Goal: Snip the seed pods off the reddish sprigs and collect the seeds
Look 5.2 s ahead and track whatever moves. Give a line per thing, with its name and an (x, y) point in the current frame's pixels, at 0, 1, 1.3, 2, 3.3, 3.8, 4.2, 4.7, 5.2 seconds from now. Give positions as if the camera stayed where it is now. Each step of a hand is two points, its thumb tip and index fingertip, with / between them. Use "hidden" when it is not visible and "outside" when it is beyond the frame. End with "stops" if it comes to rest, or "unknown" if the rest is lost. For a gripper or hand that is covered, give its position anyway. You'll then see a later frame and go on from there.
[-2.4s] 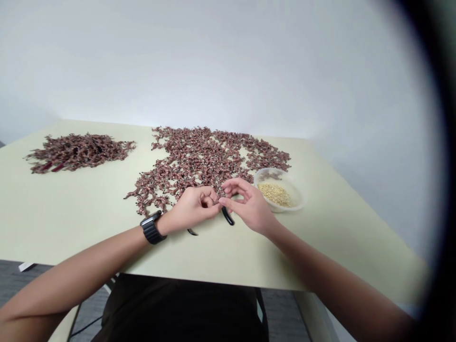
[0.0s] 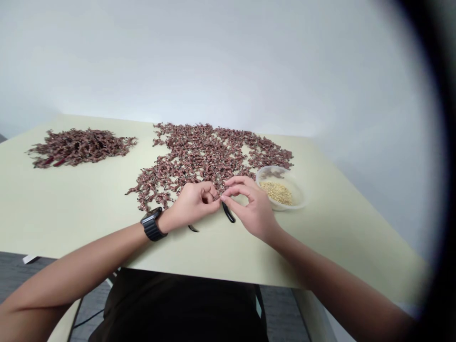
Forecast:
small reddish sprig: (219, 198) (219, 197) (218, 198) (223, 182) (222, 188) (216, 188) (216, 187) (219, 189) (221, 189)
left hand: (221, 203)/(215, 204) (221, 202)/(215, 203) (221, 206)/(217, 205) (224, 182)/(224, 190) (226, 190)/(225, 184) (220, 188)/(220, 186) (219, 184)/(221, 187) (224, 188)/(224, 190) (225, 188)/(223, 190)
right hand: (226, 197)/(225, 198) (226, 197)/(225, 197) (228, 200)/(221, 201) (228, 189)/(231, 171) (224, 196)/(224, 185) (277, 182)/(282, 189) (273, 185)/(274, 190) (272, 184)/(273, 187) (265, 172)/(267, 176)

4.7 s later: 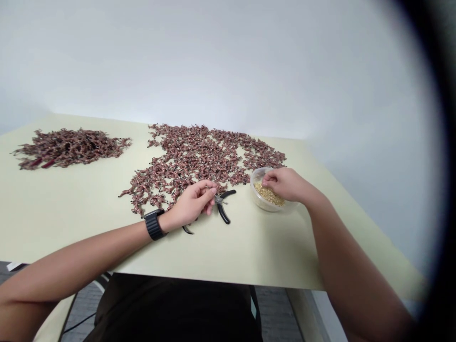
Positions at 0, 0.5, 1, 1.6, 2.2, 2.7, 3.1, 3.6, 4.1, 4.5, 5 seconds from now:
left hand: (219, 190)/(218, 192) (219, 190)/(218, 192) (220, 188)/(218, 191) (217, 187)/(215, 190) (219, 188)/(217, 191) (217, 188)/(216, 190) (220, 190)/(218, 191) (224, 195)/(220, 193) (223, 198)/(219, 196) stops
right hand: (266, 185)/(267, 188) (259, 173)/(260, 177) (228, 192)/(227, 196) (225, 196)/(221, 198) (228, 192)/(224, 194) (227, 193)/(224, 196) (227, 191)/(226, 193) (227, 193)/(226, 195) (226, 194)/(225, 197) stops

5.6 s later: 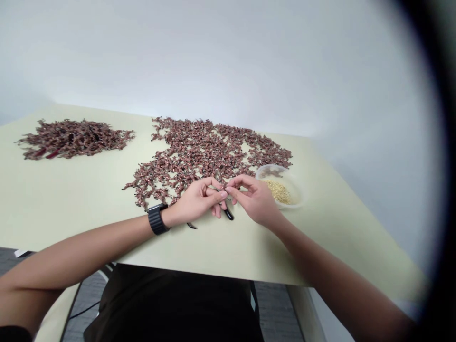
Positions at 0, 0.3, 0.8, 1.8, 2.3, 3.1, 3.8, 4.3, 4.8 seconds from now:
left hand: (229, 195)/(222, 195) (226, 195)/(223, 201) (229, 200)/(221, 197) (220, 193)/(217, 192) (219, 192)/(217, 192) (221, 190)/(218, 190) (222, 194)/(220, 194) (218, 196)/(219, 190) (219, 198)/(221, 192)
right hand: (229, 189)/(229, 189) (233, 193)/(226, 195) (227, 191)/(228, 195) (182, 242)/(169, 203) (227, 189)/(223, 187) (224, 192)/(223, 193) (225, 195)/(227, 201) (225, 189)/(227, 197) (224, 191)/(226, 196)

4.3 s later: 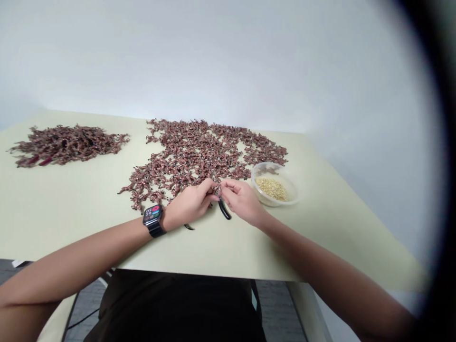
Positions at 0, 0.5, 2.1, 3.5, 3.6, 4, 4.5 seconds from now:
black-handled pliers: (224, 208) (224, 208) (219, 181) (223, 184) (222, 184) stops
small reddish sprig: (218, 189) (218, 190) (211, 182) (208, 176) (206, 177) (204, 180) (204, 180)
left hand: (215, 197)/(216, 190) (216, 198)/(218, 192) (217, 184)/(206, 196) (212, 183)/(213, 175) (210, 183)/(213, 176) (204, 184)/(214, 178) (204, 185)/(214, 179)
right hand: (222, 189)/(224, 197) (221, 191)/(223, 196) (225, 180)/(228, 171) (221, 190)/(224, 182) (221, 191)/(221, 181) (222, 194)/(218, 181) (222, 194)/(218, 182)

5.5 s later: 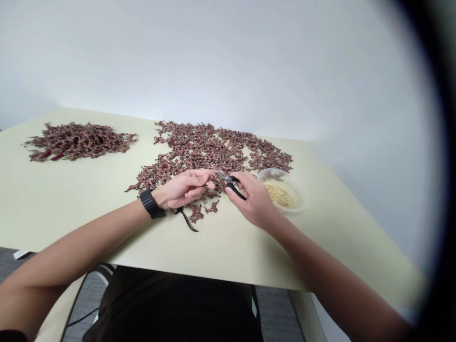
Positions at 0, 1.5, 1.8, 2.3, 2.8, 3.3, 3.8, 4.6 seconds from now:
right hand: (230, 190)/(228, 179) (227, 189)/(229, 180) (229, 188)/(229, 180) (229, 188)/(229, 181) (229, 184)/(223, 196) (229, 189)/(231, 181) (226, 187)/(225, 193) (229, 190)/(230, 182)

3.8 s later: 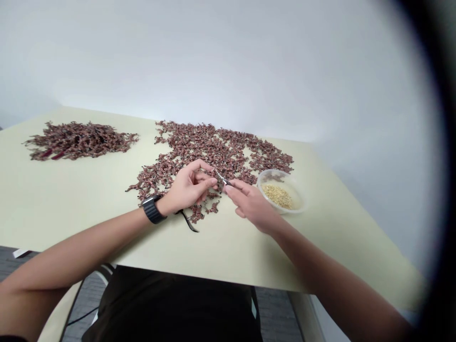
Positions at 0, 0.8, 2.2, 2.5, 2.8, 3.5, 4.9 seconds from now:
left hand: (217, 180)/(213, 172) (215, 177)/(216, 175) (206, 184)/(216, 179) (218, 180)/(216, 175) (215, 178)/(217, 176) (218, 180)/(214, 173) (215, 177)/(214, 174)
right hand: (227, 188)/(225, 193) (230, 191)/(230, 183) (226, 188)/(222, 199) (227, 190)/(229, 188) (229, 191)/(231, 184) (227, 190)/(226, 192) (230, 191)/(230, 184)

